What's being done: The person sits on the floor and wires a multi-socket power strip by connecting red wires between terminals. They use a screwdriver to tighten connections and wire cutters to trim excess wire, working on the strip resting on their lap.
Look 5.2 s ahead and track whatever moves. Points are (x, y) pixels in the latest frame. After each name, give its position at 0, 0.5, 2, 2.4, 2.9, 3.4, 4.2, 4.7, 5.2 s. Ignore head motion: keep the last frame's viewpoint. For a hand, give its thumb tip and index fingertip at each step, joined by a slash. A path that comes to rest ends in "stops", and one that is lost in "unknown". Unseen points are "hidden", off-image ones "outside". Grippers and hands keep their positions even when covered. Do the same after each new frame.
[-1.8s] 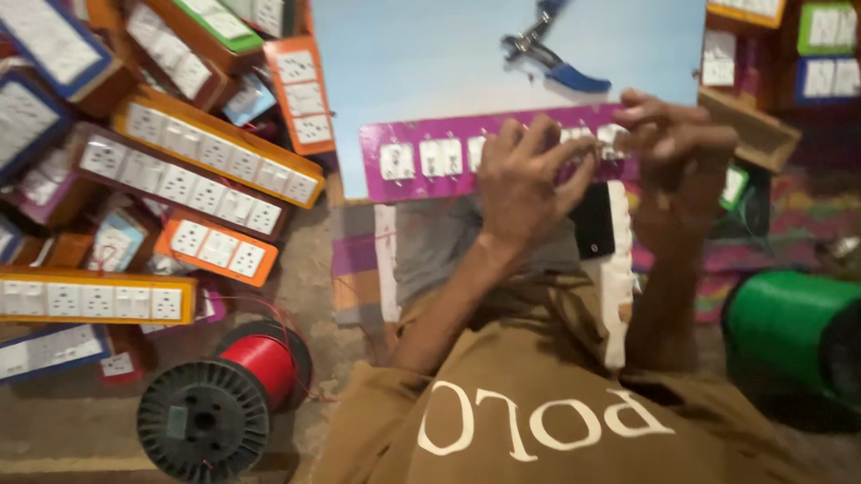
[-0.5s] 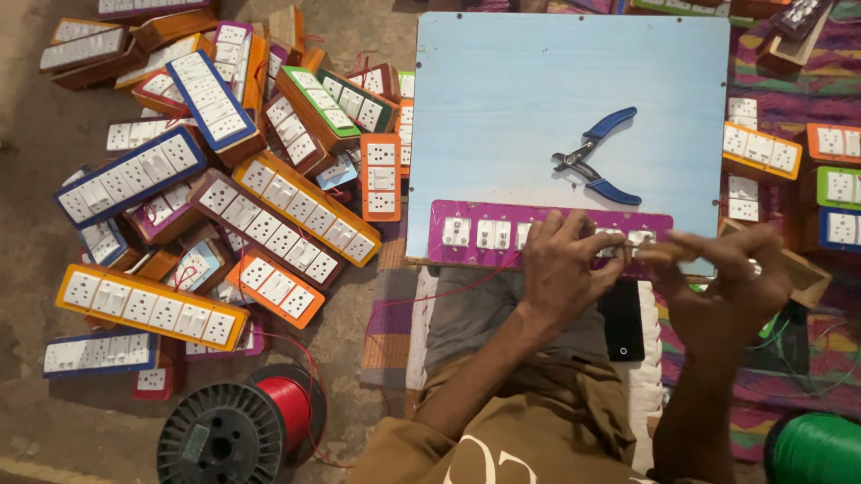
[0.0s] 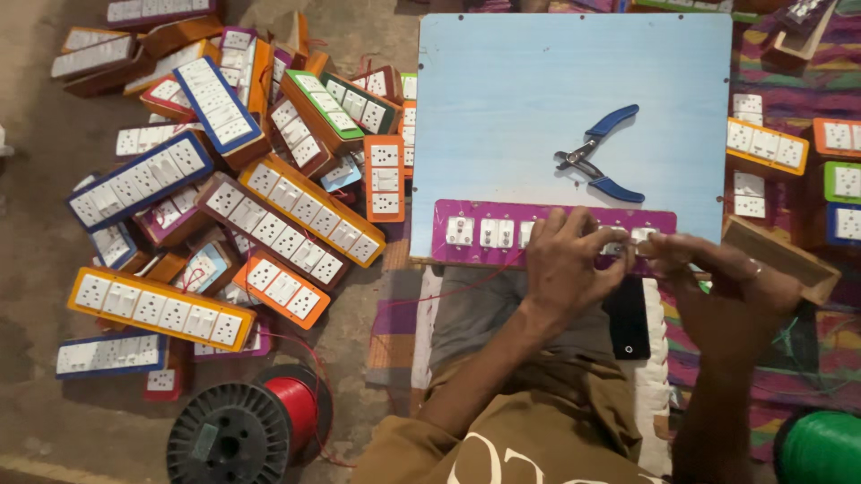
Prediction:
blue-handled wire cutters: (589, 156) (589, 156) (528, 286) (483, 276) (524, 310) (612, 319) (623, 289) (608, 267) (624, 270)
yellow-handled screwdriver: (662, 250) (561, 206) stops
long red wire: (455, 290) (462, 286) (439, 235) (390, 261) (464, 284) (440, 321) (491, 256) (438, 304) (455, 289)
left hand: (625, 252)/(619, 235) (629, 248)/(605, 227) (477, 236)/(470, 226) (473, 241)/(462, 234) (492, 283)/(488, 267) (609, 331)/(571, 305) (515, 260)/(500, 253) (565, 231)/(537, 221) (607, 251)/(574, 242)
right hand: (660, 250)/(672, 236) (581, 181)/(587, 155) (534, 302)/(507, 295) (473, 286)/(459, 283) (503, 315)/(512, 281) (594, 326)/(590, 296) (590, 303)/(602, 269) (591, 282)/(615, 212) (615, 288)/(624, 262)

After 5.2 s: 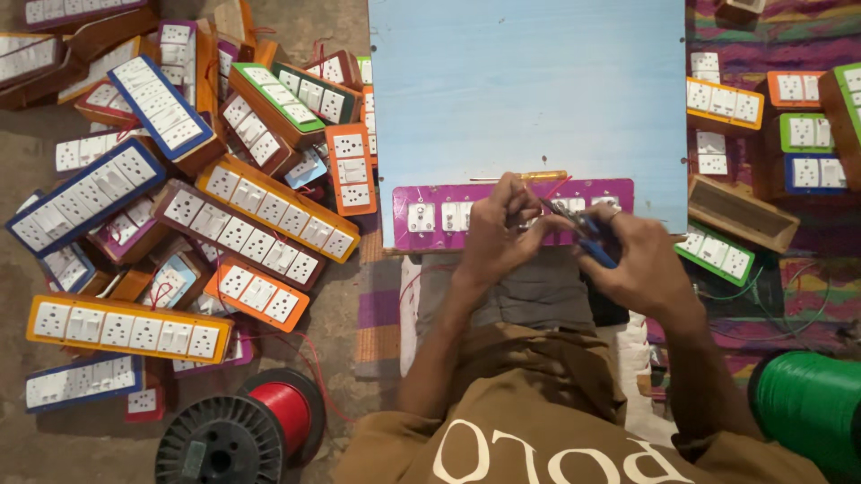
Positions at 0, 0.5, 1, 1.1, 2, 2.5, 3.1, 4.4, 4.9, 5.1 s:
blue-handled wire cutters: (581, 231) (591, 235) (608, 228) (611, 228) (622, 147) (532, 124) stops
long red wire: (420, 273) (430, 271) (423, 277) (423, 278) (418, 288) (416, 280) (398, 311) (407, 290) stops
short red insulation scrap: hidden hidden hidden hidden (622, 103) (481, 109) stops
left hand: (564, 215)/(531, 210) (571, 217)/(532, 226) (579, 212)/(564, 199) (580, 213)/(566, 209) (539, 190)/(547, 181) (550, 202)/(561, 201) (585, 233)/(594, 208) (590, 240)/(605, 225) (590, 241)/(604, 229) (583, 242)/(600, 227)
right hand: (576, 250)/(582, 224) (595, 264)/(578, 224) (595, 262)/(589, 227) (598, 259)/(597, 220) (589, 175)/(610, 130) (603, 203)/(565, 193) (640, 222)/(640, 202) (656, 269)/(661, 229) (642, 257)/(645, 248) (642, 264)/(655, 233)

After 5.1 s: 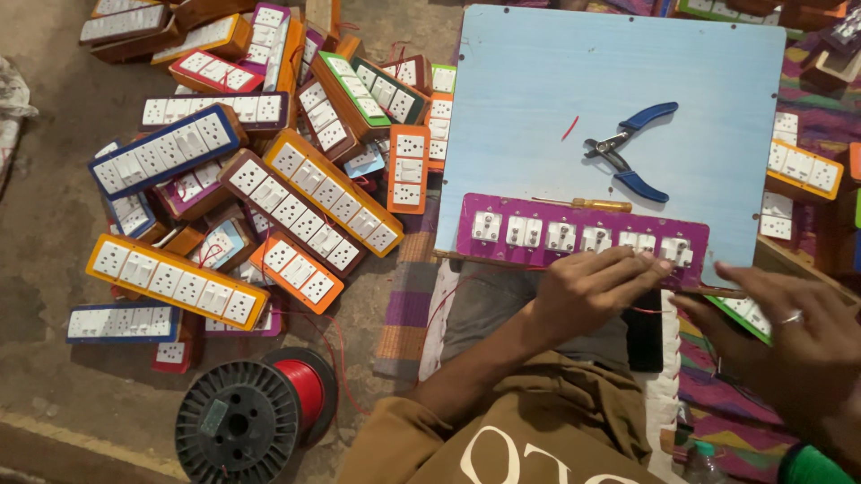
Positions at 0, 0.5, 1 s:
long red wire: (457, 286) (444, 293) (440, 294)
right hand: (703, 310)/(724, 281) (711, 284)/(715, 296) (680, 312)/(688, 283)

